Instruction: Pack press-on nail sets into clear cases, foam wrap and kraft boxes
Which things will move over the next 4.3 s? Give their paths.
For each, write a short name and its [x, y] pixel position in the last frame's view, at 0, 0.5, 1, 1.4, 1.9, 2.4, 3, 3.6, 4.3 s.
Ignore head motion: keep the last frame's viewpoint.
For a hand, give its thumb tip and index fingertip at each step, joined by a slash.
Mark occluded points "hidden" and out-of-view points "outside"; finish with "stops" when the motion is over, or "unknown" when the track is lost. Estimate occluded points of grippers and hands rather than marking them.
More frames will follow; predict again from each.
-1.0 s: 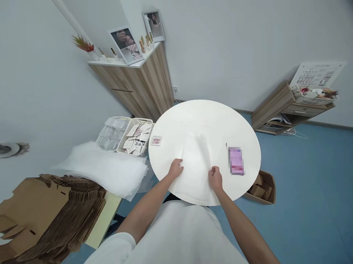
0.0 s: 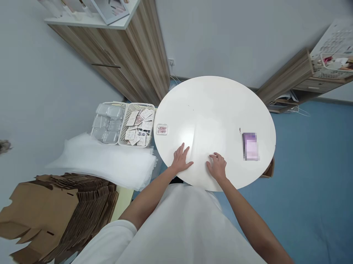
clear case of press-on nails: [162, 129] [162, 130] [164, 132] [184, 138] [206, 161] [206, 165] [206, 161] [204, 161] [206, 170]
left hand: [192, 162]/[189, 147] [163, 138]/[155, 130] unknown
right hand: [208, 162]/[209, 156] [173, 141]/[172, 132] [171, 140]/[170, 130] [192, 148]/[189, 140] [215, 168]/[211, 161] [215, 173]/[214, 163] [214, 171]/[214, 158] [210, 170]/[205, 163] [213, 181]/[209, 169]

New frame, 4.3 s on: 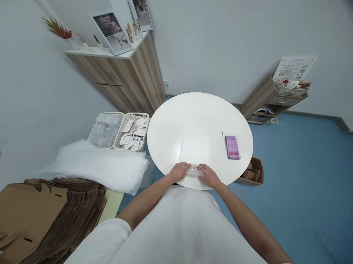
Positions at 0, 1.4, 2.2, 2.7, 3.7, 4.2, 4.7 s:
left hand: [187, 173]/[193, 167] [182, 161]/[180, 154] [190, 173]/[191, 164] [191, 164]/[189, 164] [189, 164]/[191, 158] [190, 168]/[194, 162] [188, 169]/[194, 162]
right hand: [200, 179]/[197, 168] [208, 158]/[208, 153] [196, 174]/[196, 166] [198, 162]/[200, 167] [207, 163]/[213, 157] [203, 160]/[205, 160] [204, 160]/[205, 159]

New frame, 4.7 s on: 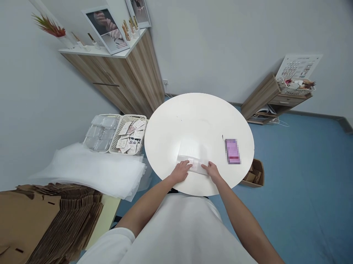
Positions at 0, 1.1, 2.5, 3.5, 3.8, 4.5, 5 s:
left hand: [187, 174]/[193, 166] [186, 169]/[178, 163] [190, 168]/[194, 164] [193, 177]/[193, 167] [192, 168]/[191, 165] [189, 163]/[189, 161] [188, 164]/[191, 163]
right hand: [203, 165]/[205, 163] [198, 168]/[196, 161] [197, 164]/[196, 163] [197, 180]/[194, 172] [200, 163]/[198, 169] [200, 166]/[202, 162] [200, 168]/[198, 163]

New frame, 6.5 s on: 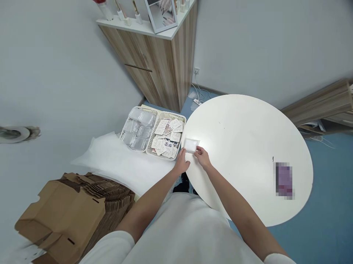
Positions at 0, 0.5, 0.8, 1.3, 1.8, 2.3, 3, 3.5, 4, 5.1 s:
kraft cardboard mailer box: [63, 218] [63, 218] [63, 218] [63, 218] [63, 218] [63, 218] [66, 217] [53, 226] [54, 224] [223, 196]
left hand: [188, 162]/[186, 149] [188, 162]/[185, 150] [189, 163]/[185, 150] [191, 165]/[187, 152] [172, 196]/[171, 187] [95, 240]/[89, 229] [90, 239]/[92, 231] [69, 245]/[80, 237] [66, 258]/[77, 248] [191, 210]/[191, 195]
right hand: [195, 153]/[196, 147] [196, 153]/[197, 147] [197, 154]/[198, 148] [201, 161]/[200, 156] [180, 176]/[179, 172] [116, 206]/[110, 199] [96, 199]/[99, 196] [64, 223]/[78, 205] [71, 213]/[89, 202] [256, 219]/[248, 203]

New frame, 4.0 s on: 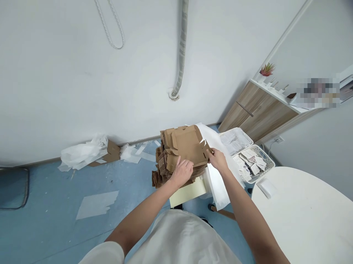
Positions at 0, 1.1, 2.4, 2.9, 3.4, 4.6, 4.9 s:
kraft cardboard mailer box: [189, 147] [331, 255] outside outside outside outside [309, 260]
left hand: [192, 167]/[194, 168] [283, 229]/[286, 219] outside/[310, 253] outside outside [298, 259]/[294, 229] [278, 240]/[275, 225]
right hand: [209, 150]/[209, 153] outside outside outside outside outside outside

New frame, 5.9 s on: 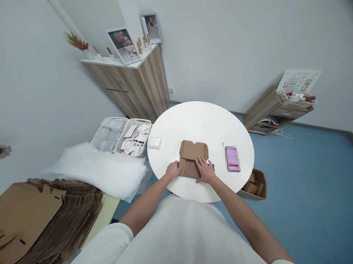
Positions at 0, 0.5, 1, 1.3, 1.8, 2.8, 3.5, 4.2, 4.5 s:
left hand: [181, 166]/[180, 166] [179, 168]/[179, 165] [182, 169]/[178, 159] [179, 167]/[181, 158] [186, 169]/[185, 155] [188, 179]/[186, 157] [193, 180]/[189, 158] [192, 180]/[189, 159] [191, 176]/[185, 159]
right hand: [197, 183]/[195, 160] [196, 183]/[195, 160] [197, 182]/[195, 160] [197, 181]/[194, 160] [198, 179]/[196, 159] [213, 172]/[211, 166] [207, 171]/[209, 168] [207, 171]/[209, 169] [207, 168]/[210, 168]

